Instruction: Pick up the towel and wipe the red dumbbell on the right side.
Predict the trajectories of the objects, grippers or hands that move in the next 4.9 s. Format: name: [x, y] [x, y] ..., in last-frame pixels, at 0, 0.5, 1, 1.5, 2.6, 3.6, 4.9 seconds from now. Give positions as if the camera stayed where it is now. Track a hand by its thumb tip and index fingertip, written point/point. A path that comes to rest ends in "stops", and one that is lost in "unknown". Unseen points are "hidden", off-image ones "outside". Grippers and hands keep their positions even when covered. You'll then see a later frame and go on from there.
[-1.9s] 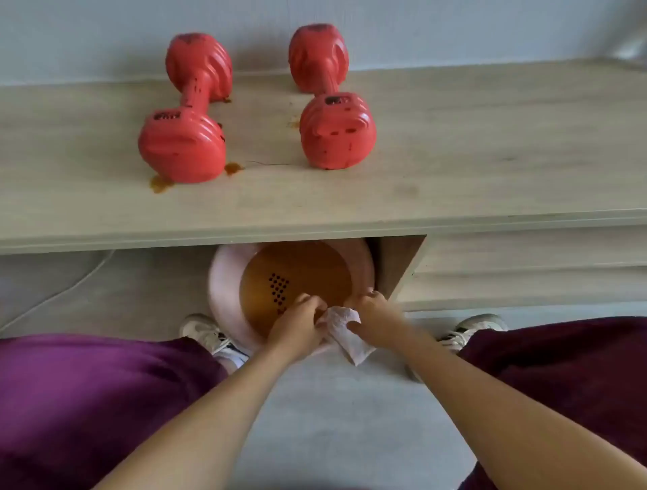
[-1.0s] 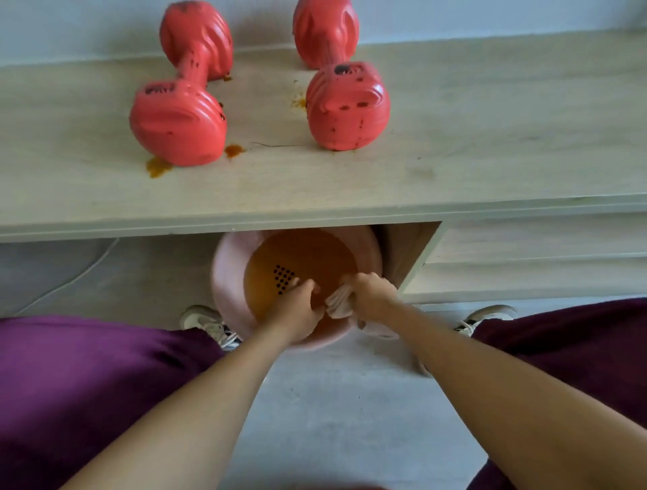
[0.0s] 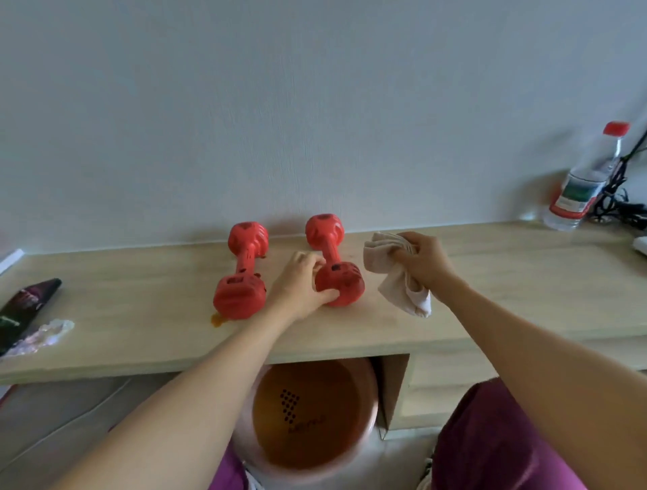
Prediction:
white towel: [396, 273] [343, 246] [318, 251] [322, 251] [362, 271] [347, 265] [353, 269]
left hand: [337, 293]/[326, 262] [339, 301]/[333, 267] [334, 301]/[327, 267] [333, 303]/[330, 268] [334, 302]/[328, 269] [339, 306]/[329, 272] [338, 299]/[335, 264]
right hand: [394, 253]/[386, 245] [341, 240]/[328, 230] [325, 253]/[305, 247] [333, 249]/[312, 247] [343, 255]/[324, 254] [324, 248]/[308, 239] [329, 251]/[313, 249]

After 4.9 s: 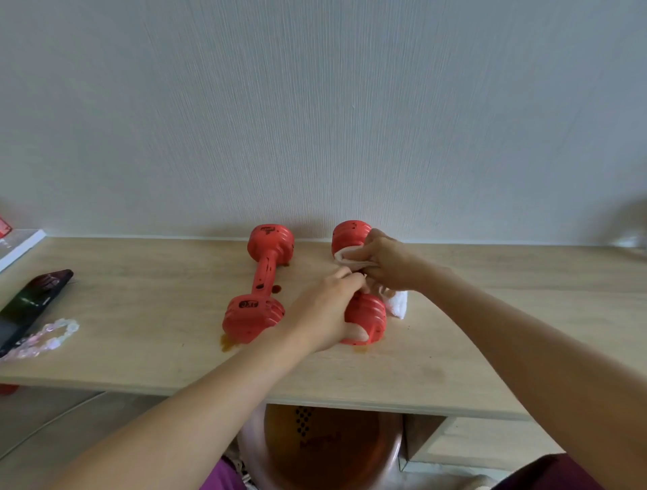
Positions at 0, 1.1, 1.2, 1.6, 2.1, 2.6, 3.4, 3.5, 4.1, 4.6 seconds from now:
white towel: [389, 293] [389, 292] [391, 294] [392, 306] [395, 308] [394, 299] [410, 317] [415, 311] [419, 262] [432, 256]
left hand: [369, 336]/[369, 290] [367, 339]/[360, 293] [377, 344]/[373, 295] [363, 356]/[357, 310] [357, 345]/[348, 303] [361, 350]/[352, 308] [362, 349]/[353, 304] [365, 349]/[357, 303] [375, 255]/[372, 271] [385, 247]/[386, 254]
right hand: [362, 269]/[343, 262] [368, 261]/[347, 253] [369, 263]/[350, 253] [374, 286]/[349, 271] [372, 282]/[345, 265] [371, 264]/[344, 250] [388, 287]/[357, 295] [391, 286]/[354, 286] [418, 237]/[397, 218] [435, 227]/[424, 203]

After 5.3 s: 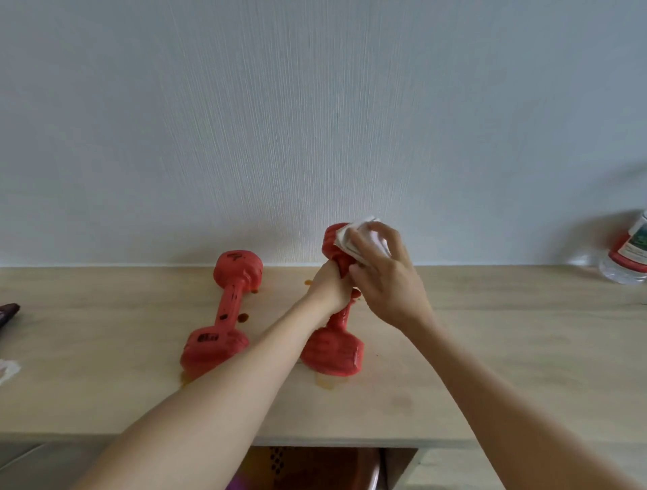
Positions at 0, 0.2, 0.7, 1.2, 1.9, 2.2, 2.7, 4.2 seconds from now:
white towel: [360, 237] [362, 238] [360, 266] [363, 265] [349, 224] [368, 258] [361, 274] [376, 265]
red dumbbell: [339, 300] [340, 300] [335, 296] [335, 295] [333, 283] [334, 284] [329, 285] [335, 289]
left hand: [355, 266]/[362, 274] [358, 269]/[366, 271] [350, 268]/[354, 273] [350, 271]/[352, 278] [349, 257]/[346, 262] [351, 256]/[347, 261] [342, 256]/[341, 262] [354, 265]/[353, 270]
right hand: [353, 261]/[347, 231] [356, 249]/[352, 230] [361, 242]/[353, 221] [357, 227]/[351, 213] [357, 238]/[339, 214] [366, 212]/[357, 216] [358, 232]/[353, 239] [372, 212]/[359, 212]

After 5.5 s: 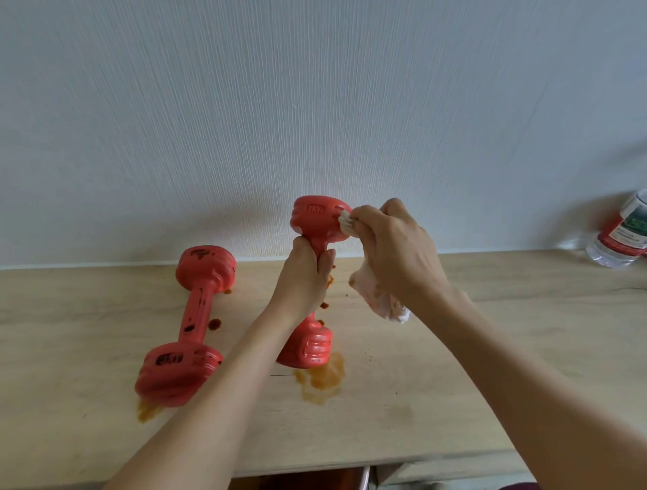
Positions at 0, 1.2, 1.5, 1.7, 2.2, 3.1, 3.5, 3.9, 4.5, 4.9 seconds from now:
white towel: [371, 278] [373, 271] [361, 272] [362, 271] [359, 276] [349, 286] [359, 285] [375, 287] [346, 288] [349, 290]
red dumbbell: [313, 282] [312, 281] [311, 283] [308, 280] [307, 280] [303, 286] [303, 289] [314, 296] [298, 289] [302, 290]
left hand: [327, 244]/[319, 247] [329, 248]/[322, 249] [330, 247]/[327, 249] [328, 241]/[327, 248] [331, 244]/[325, 257] [322, 252]/[319, 260] [325, 256]/[323, 264] [346, 263]/[345, 257] [318, 248]/[311, 254] [323, 247]/[314, 252]
right hand: [355, 215]/[357, 217] [361, 208]/[361, 216] [371, 218]/[369, 225] [364, 214]/[364, 221] [362, 213]/[355, 216] [346, 226]/[350, 228] [355, 214]/[355, 218] [376, 231]/[363, 228] [339, 224]/[327, 216] [349, 236]/[331, 229]

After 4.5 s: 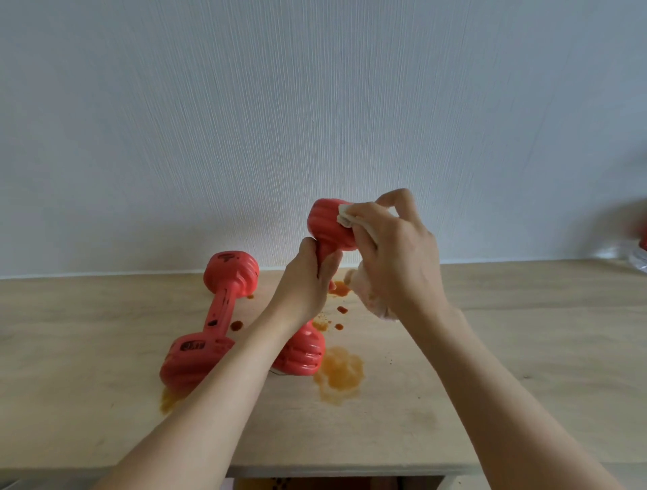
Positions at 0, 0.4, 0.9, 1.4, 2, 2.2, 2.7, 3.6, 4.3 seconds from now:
white towel: [362, 280] [365, 283] [370, 287] [381, 289] [361, 277] [374, 285] [357, 231] [373, 285] [365, 278]
red dumbbell: [316, 287] [320, 288] [317, 287] [327, 288] [321, 286] [327, 291] [324, 292] [326, 299] [322, 302]
left hand: [335, 246]/[329, 254] [340, 246]/[332, 252] [336, 243]/[334, 250] [339, 242]/[347, 258] [330, 239]/[342, 257] [339, 245]/[351, 259] [337, 250]/[337, 260] [339, 258]/[341, 271] [341, 261]/[343, 272]
right hand: [355, 217]/[343, 211] [364, 230]/[347, 224] [370, 238]/[358, 226] [388, 234]/[378, 225] [373, 227]/[365, 215] [387, 236]/[381, 231] [361, 248]/[340, 221] [378, 240]/[368, 224] [371, 248]/[356, 221]

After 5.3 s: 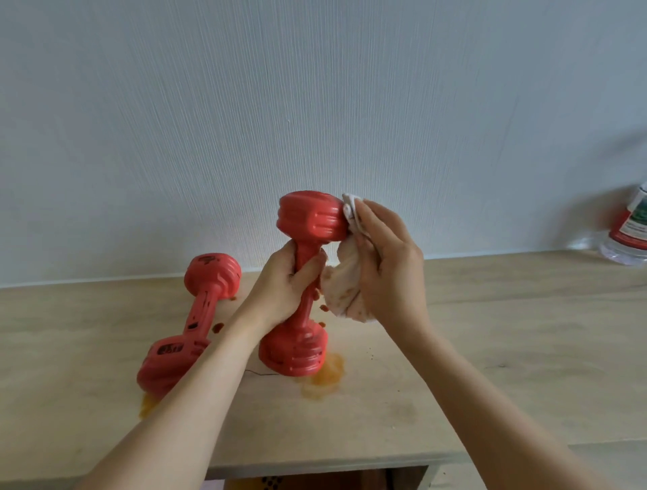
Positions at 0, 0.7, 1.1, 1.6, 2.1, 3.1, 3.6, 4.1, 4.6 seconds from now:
white towel: [346, 271] [354, 204] [370, 210] [413, 288] [409, 292] [365, 238] [332, 223] [322, 233] [324, 234]
red dumbbell: [303, 283] [315, 292] [320, 295] [324, 301] [323, 298] [311, 295] [308, 305] stops
left hand: [322, 253]/[324, 258] [342, 269]/[331, 268] [349, 274]/[340, 273] [360, 287]/[350, 278] [356, 281]/[349, 273] [339, 266]/[335, 261] [335, 275]/[328, 272] [331, 286]/[334, 281] [332, 291]/[337, 287]
right hand: [361, 231]/[352, 199] [363, 207]/[339, 194] [379, 216]/[355, 207] [383, 207]/[357, 214] [401, 213]/[388, 232] [359, 232]/[357, 198] [332, 257]/[324, 206] [329, 262]/[326, 223] [329, 262]/[325, 221]

